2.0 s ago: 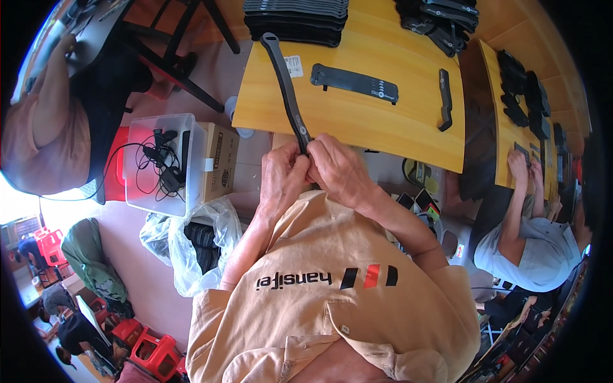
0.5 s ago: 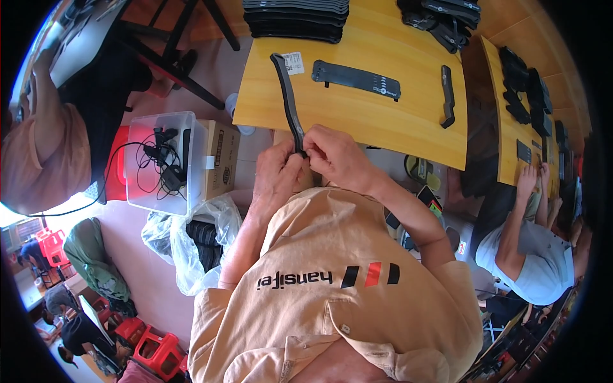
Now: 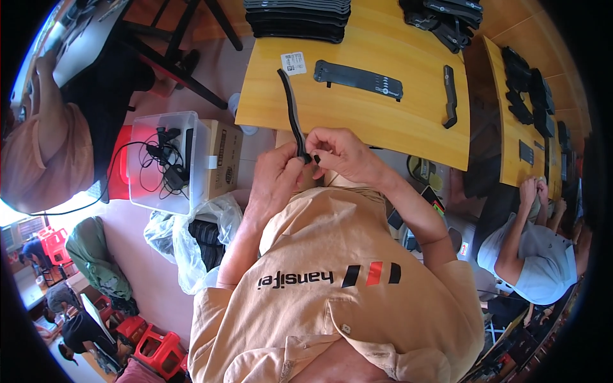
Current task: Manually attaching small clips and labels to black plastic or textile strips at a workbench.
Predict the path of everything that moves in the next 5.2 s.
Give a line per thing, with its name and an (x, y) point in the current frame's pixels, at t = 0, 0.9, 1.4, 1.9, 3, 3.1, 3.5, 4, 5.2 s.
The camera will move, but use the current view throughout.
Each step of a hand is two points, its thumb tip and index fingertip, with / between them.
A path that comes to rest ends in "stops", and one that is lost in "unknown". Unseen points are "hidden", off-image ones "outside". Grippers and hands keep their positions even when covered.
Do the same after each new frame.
bunch of black straps stuck together: (291, 113) (298, 126) (312, 141) (325, 130) (210, 94) (242, 96) (276, 82) stops
black strap with white logo: hidden hidden (327, 161) hidden (446, 146) (432, 147) (417, 138) (373, 141) (355, 95)
left hand: (301, 156)/(303, 166) (295, 159)/(295, 182) (300, 167)/(297, 193) (305, 155)/(310, 180) (195, 143)/(207, 155) (232, 133)/(247, 140) (278, 134)/(300, 154) (371, 154)/(372, 146) (316, 86)/(313, 85)
right hand: (313, 156)/(311, 155) (302, 177)/(311, 169) (335, 156)/(343, 170) (317, 165)/(330, 170) (476, 133)/(473, 146) (462, 141)/(463, 154) (455, 150)/(451, 143) (400, 135)/(398, 121) (399, 110)/(398, 103)

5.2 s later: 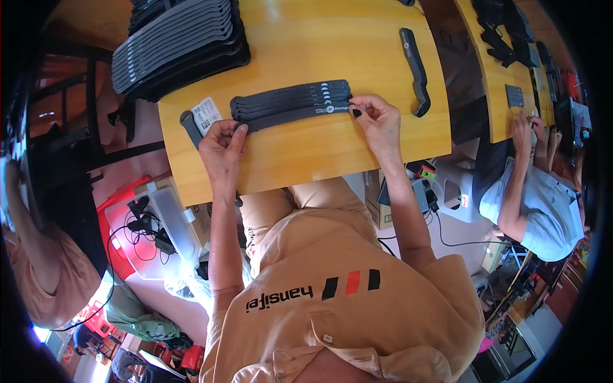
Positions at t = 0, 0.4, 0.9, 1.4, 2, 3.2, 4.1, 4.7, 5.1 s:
left hand: (244, 126)/(241, 126) (243, 126)/(239, 125) (242, 124)/(239, 125) (243, 123)/(240, 124) (241, 122)/(238, 124) (241, 121)/(239, 124) (242, 120)/(234, 122) (230, 119)/(219, 112) (298, 125)/(269, 91)
right hand: (355, 109)/(352, 101) (353, 108)/(353, 101) (353, 107)/(355, 103) (354, 106)/(357, 100) (353, 106)/(355, 101) (352, 107)/(354, 102) (352, 105)/(352, 99) (360, 102)/(357, 95) (312, 115)/(321, 81)

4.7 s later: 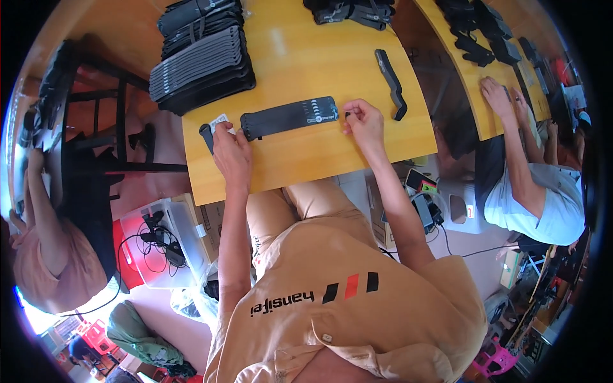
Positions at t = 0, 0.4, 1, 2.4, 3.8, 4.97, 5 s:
bunch of black straps stuck together: (210, 143) (210, 143) (210, 143) (214, 167) (215, 174) (227, 189) (229, 189)
left hand: (240, 132)/(231, 126) (296, 137)/(270, 109) (277, 130)/(241, 111) (267, 202)/(263, 189) (270, 198)/(265, 188) (262, 211)/(271, 218) (262, 212)/(271, 220)
right hand: (346, 115)/(343, 109) (306, 129)/(311, 100) (304, 129)/(307, 98) (285, 205)/(278, 200) (285, 202)/(283, 199) (276, 211)/(277, 202) (276, 213)/(278, 204)

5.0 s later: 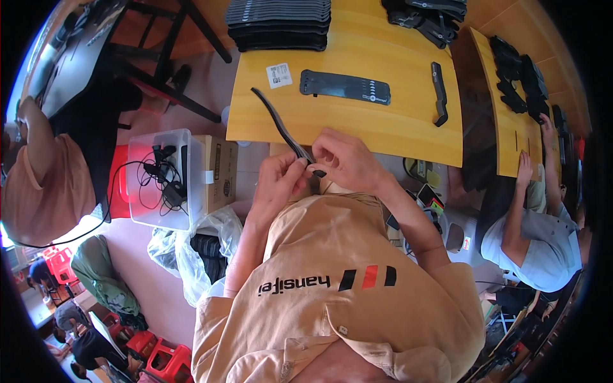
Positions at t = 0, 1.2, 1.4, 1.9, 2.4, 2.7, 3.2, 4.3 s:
bunch of black straps stuck together: (280, 124) (309, 135) (319, 151) (161, 153) (261, 108) (259, 100) stops
black strap with white logo: hidden hidden hidden (448, 144) (415, 162) (421, 163) (362, 148) (341, 105)
left hand: (302, 160)/(306, 172) (307, 162)/(306, 188) (302, 174)/(300, 198) (128, 191)/(133, 213) (264, 143)/(281, 150) (266, 149)/(283, 159) (339, 157)/(336, 159) (302, 99)/(299, 98)
right hand: (317, 164)/(322, 156) (312, 171)/(323, 174) (314, 180)/(316, 184) (462, 129)/(458, 139) (432, 154)/(432, 161) (437, 157)/(434, 155) (404, 141)/(400, 130) (387, 116)/(385, 107)

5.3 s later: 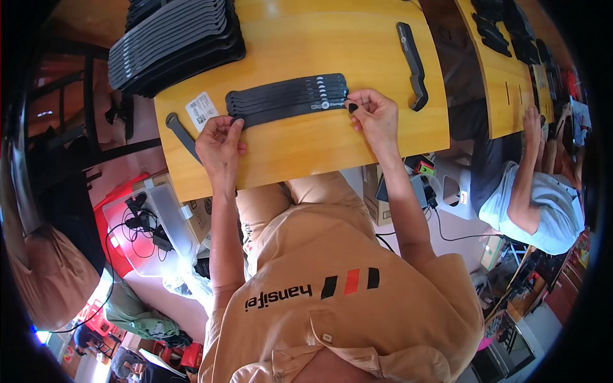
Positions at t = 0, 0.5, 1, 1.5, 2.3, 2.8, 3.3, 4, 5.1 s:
left hand: (240, 120)/(236, 122) (239, 119)/(236, 120) (239, 119)/(235, 122) (239, 119)/(235, 121) (239, 117)/(235, 121) (238, 117)/(235, 121) (238, 115)/(234, 119) (225, 118)/(213, 111) (261, 118)/(218, 96)

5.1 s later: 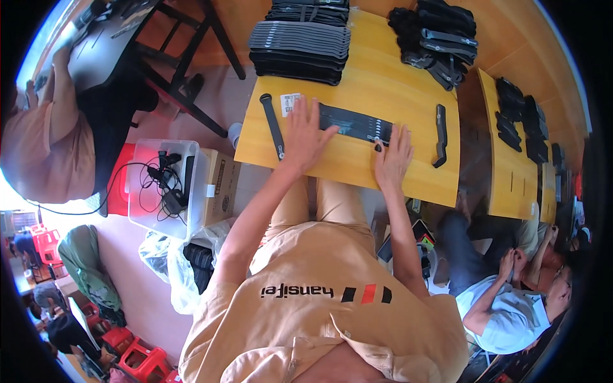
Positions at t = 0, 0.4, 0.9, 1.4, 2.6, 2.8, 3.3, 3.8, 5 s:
bunch of black straps stuck together: (274, 126) (278, 126) (274, 145) (285, 136) (291, 142) (293, 142) (287, 140) (285, 145) (281, 149)
left hand: (335, 128)/(313, 99) (243, 161)/(251, 159) (289, 166)/(300, 164) (309, 171)/(310, 167) (306, 172)/(310, 169) (307, 172)/(311, 171) (307, 172)/(310, 168) (304, 172)/(308, 172) (302, 183)/(304, 187)
right hand: (378, 143)/(394, 125) (293, 176)/(291, 155) (308, 178)/(307, 170) (328, 186)/(326, 180) (330, 190)/(322, 186) (330, 191)/(322, 185) (328, 190)/(323, 185) (322, 187)/(320, 184) (312, 185)/(311, 181)

